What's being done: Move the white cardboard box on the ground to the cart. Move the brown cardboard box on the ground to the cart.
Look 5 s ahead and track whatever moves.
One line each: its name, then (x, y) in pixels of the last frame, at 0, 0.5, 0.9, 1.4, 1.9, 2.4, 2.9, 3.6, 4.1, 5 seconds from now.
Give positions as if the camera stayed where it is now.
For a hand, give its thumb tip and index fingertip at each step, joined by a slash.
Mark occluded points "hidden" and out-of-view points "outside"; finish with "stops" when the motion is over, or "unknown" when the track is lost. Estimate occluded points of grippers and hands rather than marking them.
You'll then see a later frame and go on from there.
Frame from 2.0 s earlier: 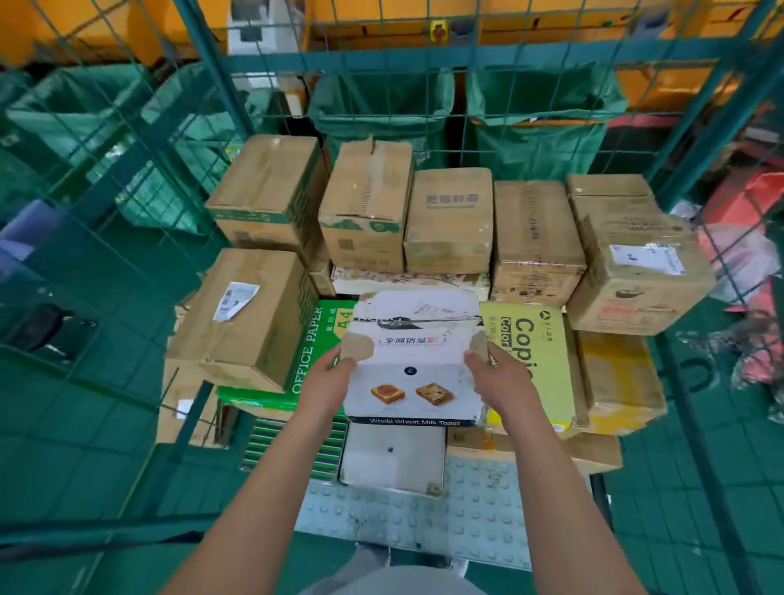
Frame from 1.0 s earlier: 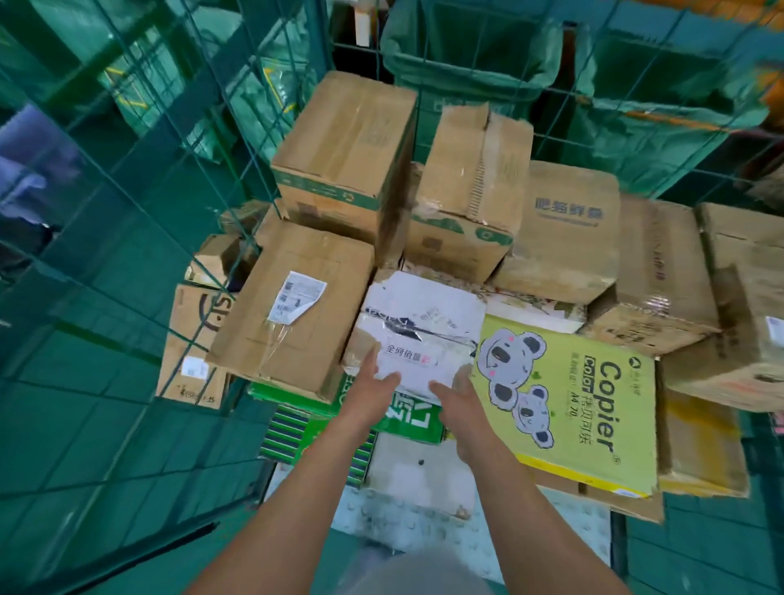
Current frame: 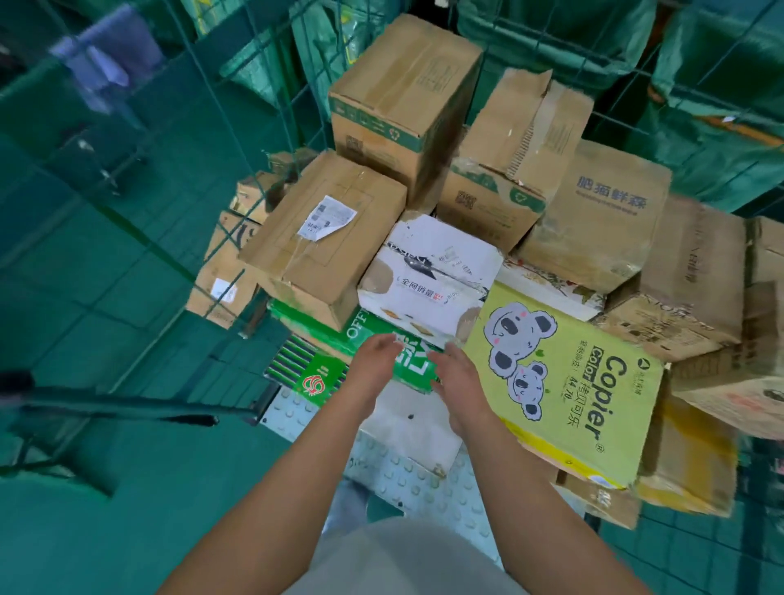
left hand: (401, 343)/(400, 337) (345, 473)/(347, 460) outside outside outside outside outside outside outside outside
right hand: (425, 355)/(439, 346) (385, 458)/(381, 448) (264, 570)/(258, 574) outside outside outside outside outside outside outside

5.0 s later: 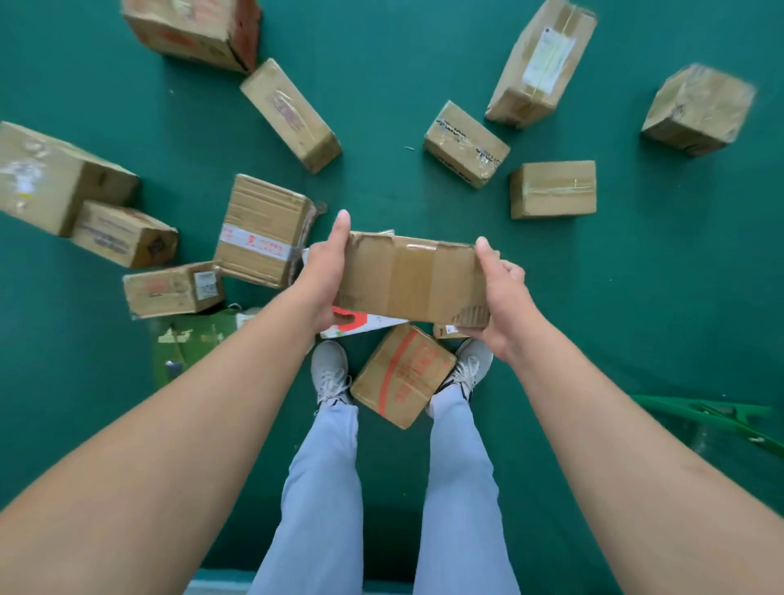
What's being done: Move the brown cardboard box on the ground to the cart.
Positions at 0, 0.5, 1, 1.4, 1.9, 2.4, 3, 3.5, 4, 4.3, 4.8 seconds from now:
plain brown cardboard box: (410, 280) (277, 400) (265, 569) outside outside outside outside outside outside outside outside
left hand: (345, 207)/(358, 249) (19, 481)/(104, 487) outside unknown
right hand: (473, 238)/(477, 265) (297, 414)/(319, 436) outside unknown

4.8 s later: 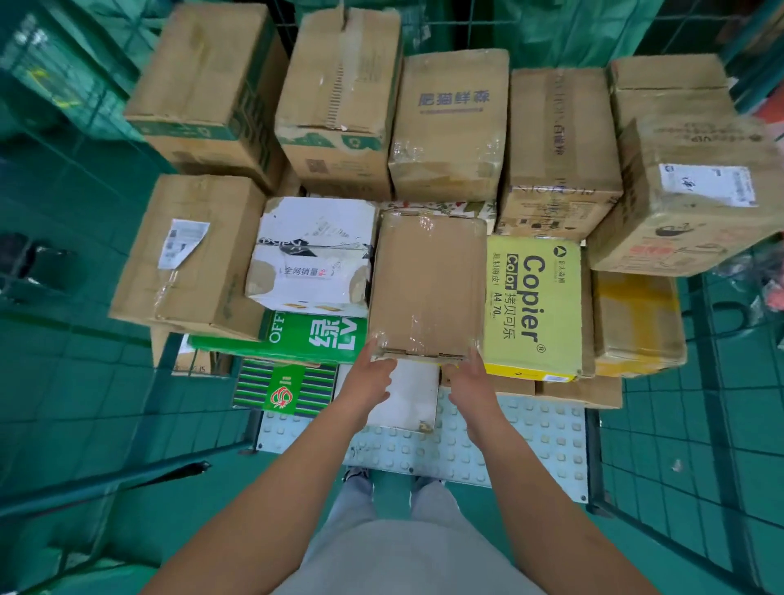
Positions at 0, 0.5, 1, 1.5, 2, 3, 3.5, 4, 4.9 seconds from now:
left hand: (392, 367)/(380, 339) (293, 439)/(285, 423) outside outside outside outside outside outside outside
right hand: (448, 367)/(466, 347) (330, 420)/(345, 395) outside outside outside outside outside outside outside

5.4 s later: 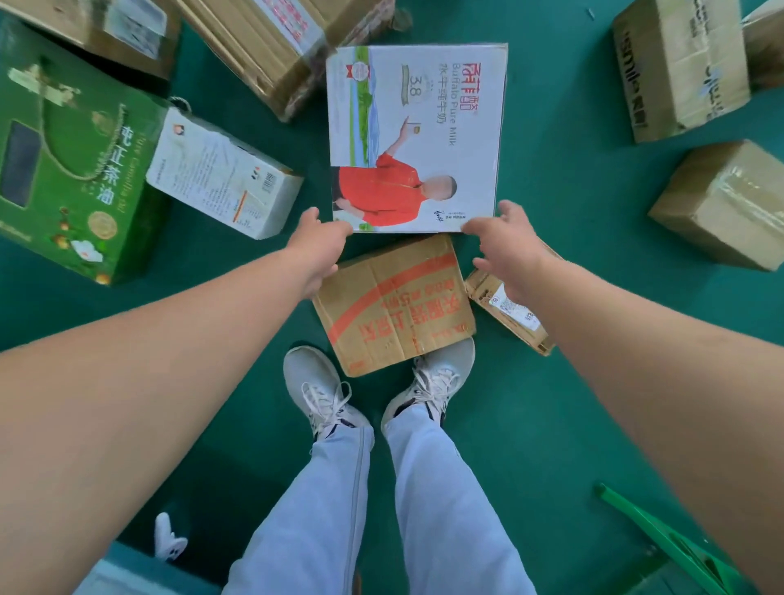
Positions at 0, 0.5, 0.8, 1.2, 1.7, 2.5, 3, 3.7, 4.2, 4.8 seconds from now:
white milk carton box with man in red: (416, 139) (444, 133) (441, 134) (431, 127) (259, 321) hidden hidden hidden outside outside
left hand: (346, 225)/(314, 206) (375, 214)/(359, 202) (394, 219)/(364, 207) (373, 193)/(344, 190) unknown
right hand: (469, 228)/(491, 209) (434, 205)/(459, 206) (492, 209)/(518, 191) (494, 193)/(518, 193) unknown

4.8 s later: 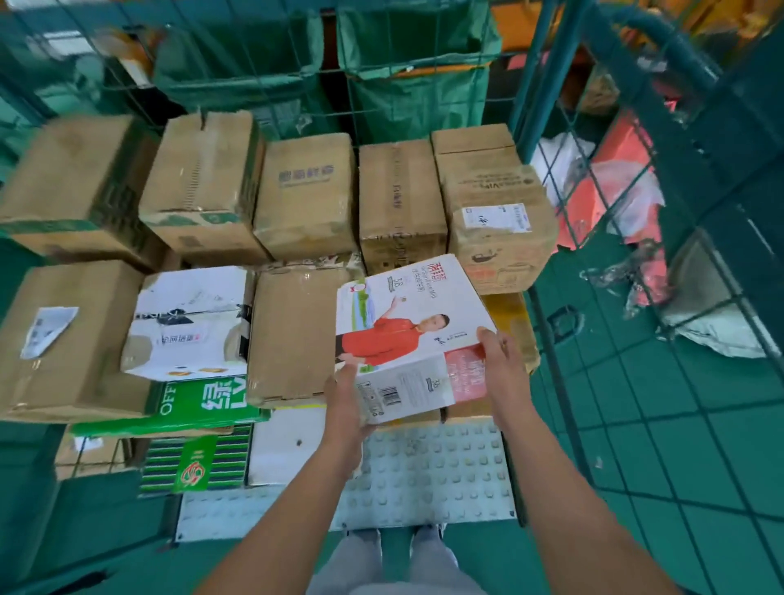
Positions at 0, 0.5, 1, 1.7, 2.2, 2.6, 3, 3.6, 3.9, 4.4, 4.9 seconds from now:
white milk carton box with man in red: (414, 337) (415, 329) (411, 324) (412, 323) (408, 314) (416, 316) stops
left hand: (354, 364)/(355, 372) (361, 355)/(351, 353) (343, 327)/(348, 340) (359, 334)/(355, 337) (369, 360)/(341, 348) (367, 389)/(351, 374) (260, 487)/(254, 475) outside outside outside outside
right hand: (482, 332)/(482, 337) (475, 328)/(468, 335) (456, 322)/(470, 334) (451, 336)/(471, 345) (452, 354)/(473, 357) (408, 373)/(417, 374) (297, 456)/(304, 462) outside outside outside outside

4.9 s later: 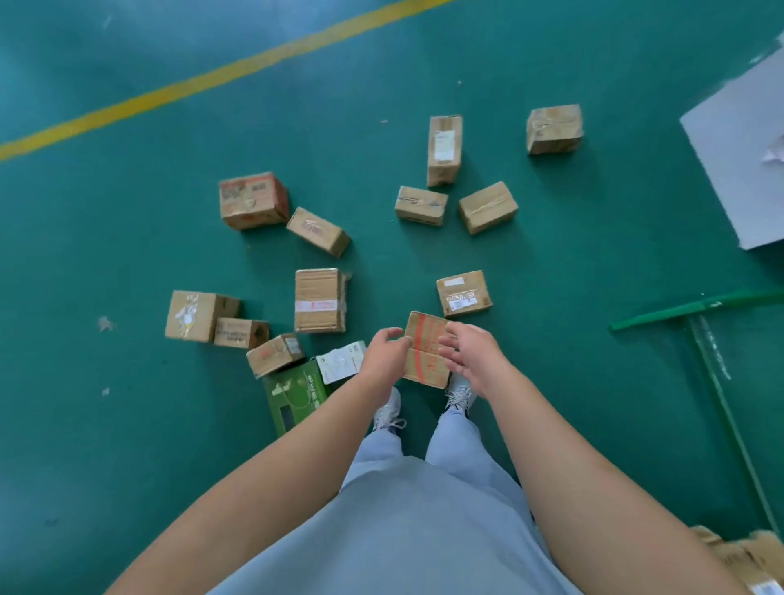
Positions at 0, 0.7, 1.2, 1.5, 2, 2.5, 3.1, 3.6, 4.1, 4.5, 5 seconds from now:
brown box with red-printed white tape: (320, 301) (320, 301) (320, 301) (320, 301) (317, 299) (312, 316) (334, 379) (264, 552) outside outside outside
left hand: (405, 338)/(402, 331) (294, 356)/(295, 354) (298, 341)/(296, 340) (301, 329)/(290, 328) (300, 319)/(297, 320) (281, 304)/(282, 311) (269, 371)/(290, 394) outside outside outside outside
right hand: (448, 326)/(442, 332) (348, 331)/(352, 337) (330, 334)/(332, 339) (331, 331)/(336, 323) (326, 318)/(335, 318) (317, 297)/(332, 309) (331, 328)/(350, 357) (213, 537)/(262, 507) outside outside outside

